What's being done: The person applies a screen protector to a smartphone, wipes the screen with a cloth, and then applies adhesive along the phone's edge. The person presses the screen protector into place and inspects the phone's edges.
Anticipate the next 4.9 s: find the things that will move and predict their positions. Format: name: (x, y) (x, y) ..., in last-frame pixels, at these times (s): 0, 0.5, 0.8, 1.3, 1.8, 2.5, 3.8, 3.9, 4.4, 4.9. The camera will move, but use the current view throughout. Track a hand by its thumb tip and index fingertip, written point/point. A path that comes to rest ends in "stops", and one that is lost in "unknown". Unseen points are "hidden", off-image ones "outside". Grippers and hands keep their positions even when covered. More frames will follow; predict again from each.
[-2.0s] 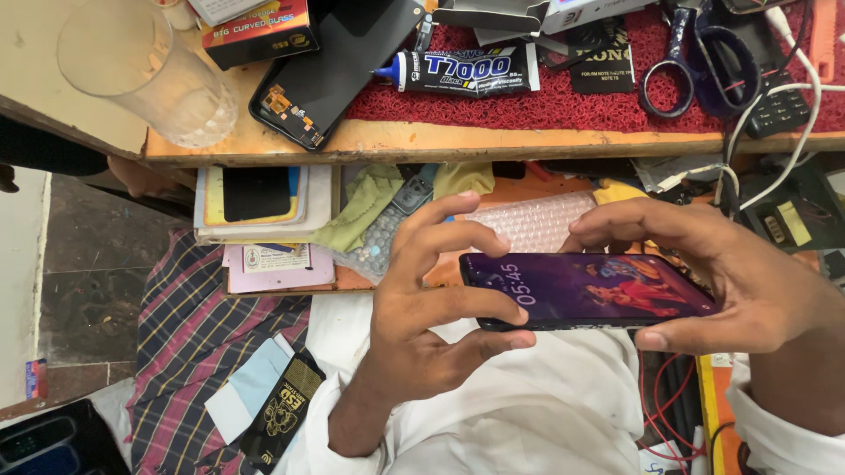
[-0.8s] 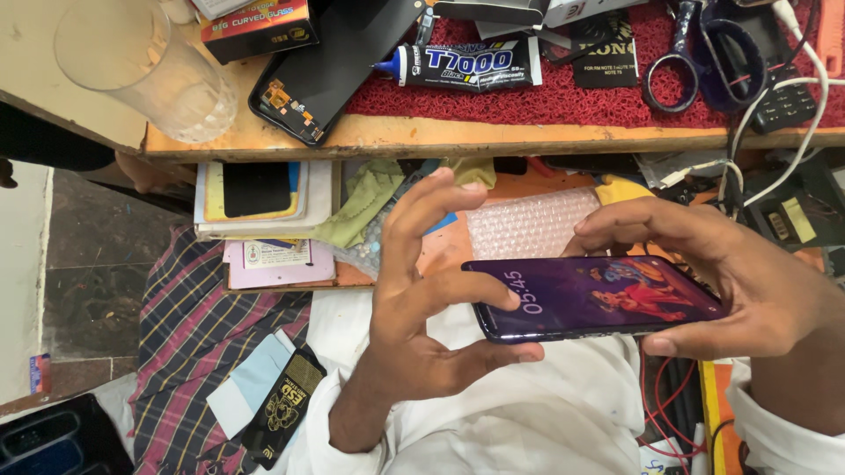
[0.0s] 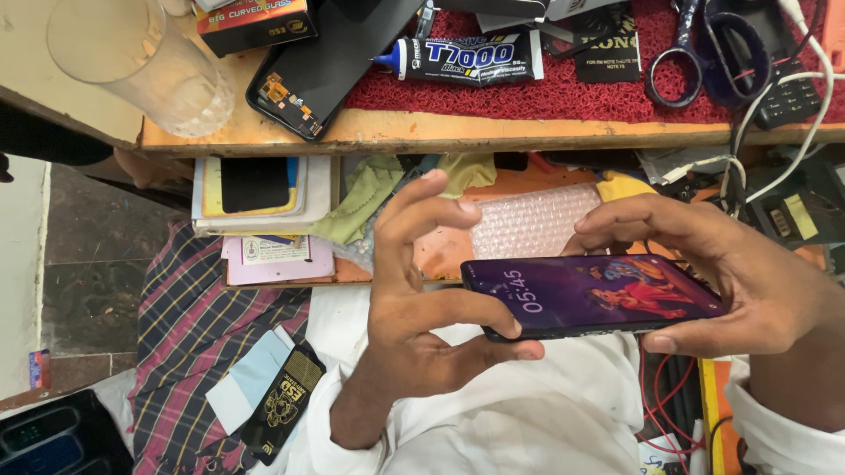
black smartphone: (593, 296) (592, 296) (595, 298) (592, 299) (592, 300) (591, 299) (530, 246) (532, 244) (540, 237) (540, 233)
T7000 adhesive tube: (466, 57) (466, 57) (466, 57) (466, 57) (466, 57) (466, 57) (466, 57) (466, 57) (481, 97) (709, 281)
left hand: (545, 359)/(512, 317) (542, 360)/(498, 325) (546, 363)/(503, 325) (544, 366)/(509, 322) (544, 370)/(507, 328) (544, 367)/(513, 330) (490, 284)/(478, 268) (491, 282)/(479, 266) (499, 271)/(488, 253) (493, 258)/(481, 243)
right hand: (654, 343)/(589, 226) (656, 341)/(589, 225) (656, 345)/(590, 226) (653, 348)/(588, 229) (653, 348)/(588, 231) (653, 346)/(585, 228) (643, 101)/(640, 61) (598, 74)/(602, 32) (463, 131)/(467, 64) (755, 250)/(729, 241)

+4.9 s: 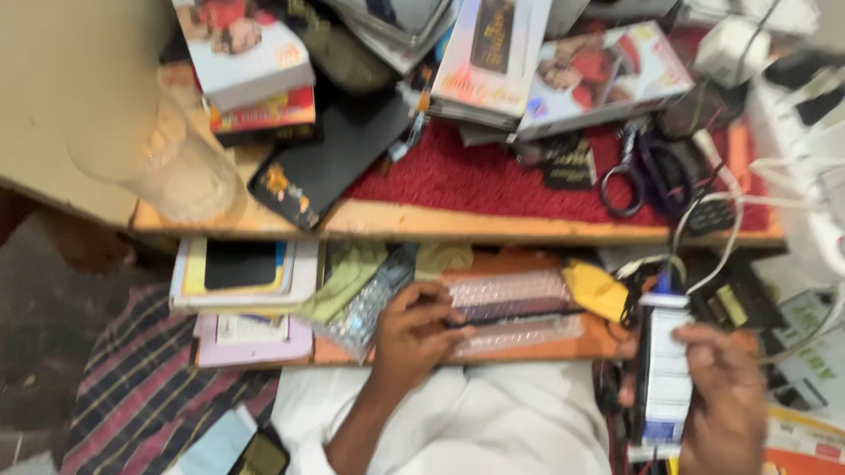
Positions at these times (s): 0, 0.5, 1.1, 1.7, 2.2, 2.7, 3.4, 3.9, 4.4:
black smartphone: (512, 313) (496, 301) (499, 303) (508, 306) (510, 311) (504, 309) (545, 347) (581, 363) (588, 380)
T7000 adhesive tube: (664, 367) (681, 349) (660, 346) (590, 222) (544, 190) stops
left hand: (468, 336)/(457, 320) (458, 319)/(449, 307) (463, 322)/(454, 310) (463, 330)/(454, 314) (467, 333)/(459, 318) (467, 333)/(458, 316) (513, 392)/(492, 357) (540, 398)/(530, 359) (545, 410)/(532, 374)
right hand: (700, 338)/(677, 328) (665, 303)/(615, 280) (737, 315)/(627, 310) (602, 211)/(597, 187) (565, 250)/(619, 203) (539, 328)/(534, 300) (609, 357)/(608, 340) (640, 374)/(652, 360) (642, 390)/(664, 378)

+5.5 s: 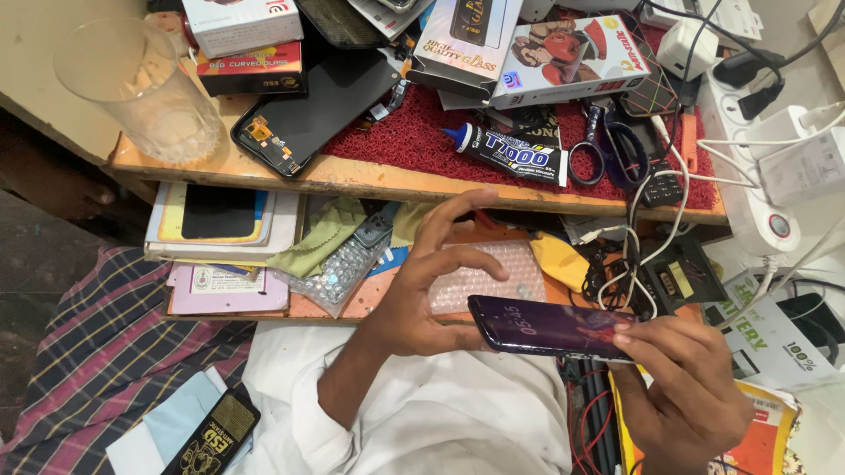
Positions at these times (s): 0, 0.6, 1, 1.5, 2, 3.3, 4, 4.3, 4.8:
black smartphone: (557, 329) (557, 342) (564, 339) (554, 336) (533, 319) (551, 322) (554, 321) (552, 324) (493, 294)
left hand: (496, 348)/(499, 280) (497, 371)/(483, 335) (506, 372)/(494, 340) (509, 381)/(504, 343) (578, 348)/(564, 338) (495, 345)/(489, 319) (499, 346)/(490, 314) (498, 348)/(489, 320) (462, 327)/(453, 306)
right hand: (607, 350)/(630, 333) (600, 345)/(625, 334) (607, 352)/(638, 334) (605, 357)/(626, 333) (599, 345)/(600, 323) (599, 345)/(616, 330) (605, 343)/(620, 331) (598, 343)/(616, 330) (542, 307)/(542, 287)

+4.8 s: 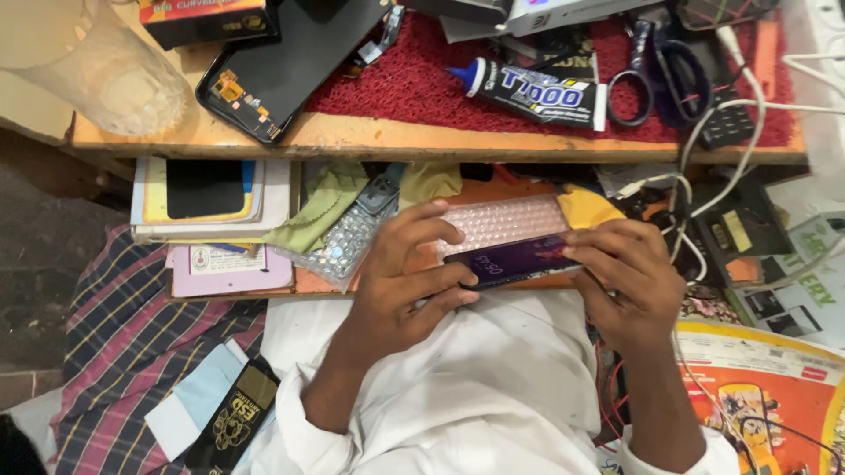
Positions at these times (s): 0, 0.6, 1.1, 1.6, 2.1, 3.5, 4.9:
black smartphone: (515, 261) (472, 269) (471, 267) (464, 265) (462, 261) (469, 261) (482, 273)
T7000 adhesive tube: (537, 94) (537, 94) (537, 94) (537, 94) (537, 94) (712, 331) (676, 268)
left hand: (481, 300)/(470, 278) (479, 292)/(467, 268) (485, 301)/(464, 281) (489, 310)/(465, 290) (488, 309)/(463, 289) (495, 303)/(472, 279) (523, 308)/(496, 228)
right hand: (571, 271)/(572, 250) (507, 277)/(508, 253) (508, 294)/(506, 276) (504, 298)/(500, 278) (501, 298)/(499, 275) (755, 317)/(697, 275) (661, 241)/(648, 250)

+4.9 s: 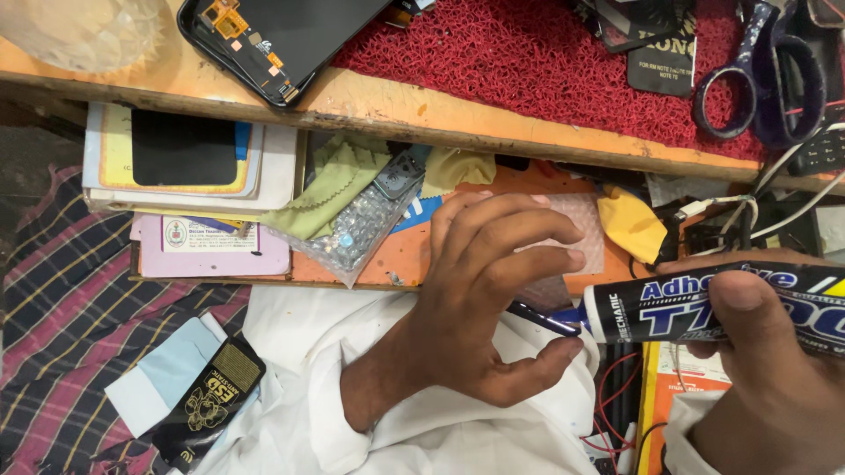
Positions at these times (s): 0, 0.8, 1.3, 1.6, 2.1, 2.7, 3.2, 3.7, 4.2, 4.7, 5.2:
T7000 adhesive tube: (733, 305) (733, 299) (732, 298) (733, 300) (736, 308) (741, 318) (746, 329) (749, 335) (751, 342) (745, 348) (760, 345)
left hand: (573, 343)/(568, 256) (575, 343)/(574, 260) (578, 345)/(574, 261) (577, 346)/(577, 263) (577, 347)/(575, 264) (571, 349)/(563, 278) (572, 347)/(561, 282) (572, 346)/(561, 282) (570, 347)/(560, 285) (562, 349)/(553, 287) (563, 345)/(552, 279)
right hand: (728, 276)/(700, 277) (718, 253)/(701, 265) (714, 256)/(703, 271) (707, 256)/(694, 265) (719, 266)/(704, 279) (720, 270)/(708, 285) (734, 282)/(720, 292) (739, 294)/(719, 296) (734, 300)/(722, 295) (726, 307)/(724, 310) (751, 337)/(735, 325)

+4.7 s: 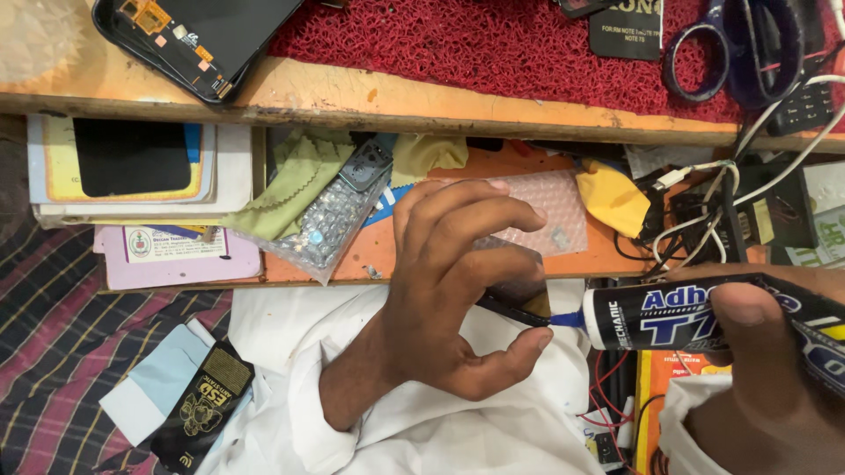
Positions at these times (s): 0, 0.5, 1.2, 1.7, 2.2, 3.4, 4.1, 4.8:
black smartphone: (508, 285) (503, 279) (493, 274) (494, 274) (494, 272) (491, 270) stops
T7000 adhesive tube: (734, 317) (748, 313) (697, 322) (693, 314) (679, 313) (668, 304) (660, 301) (664, 296)
left hand: (539, 333)/(523, 272) (538, 330)/(520, 264) (513, 321)/(483, 257) (511, 320)/(486, 259) (507, 320)/(482, 257) (496, 318)/(467, 253) (489, 319)/(460, 254) (477, 321)/(453, 255)
right hand: (713, 277)/(712, 279) (737, 306)/(723, 294) (677, 285)/(691, 283) (680, 283)/(700, 257) (667, 279)/(686, 264) (648, 263)/(672, 251) (643, 261)/(665, 255) (655, 262)/(646, 277)

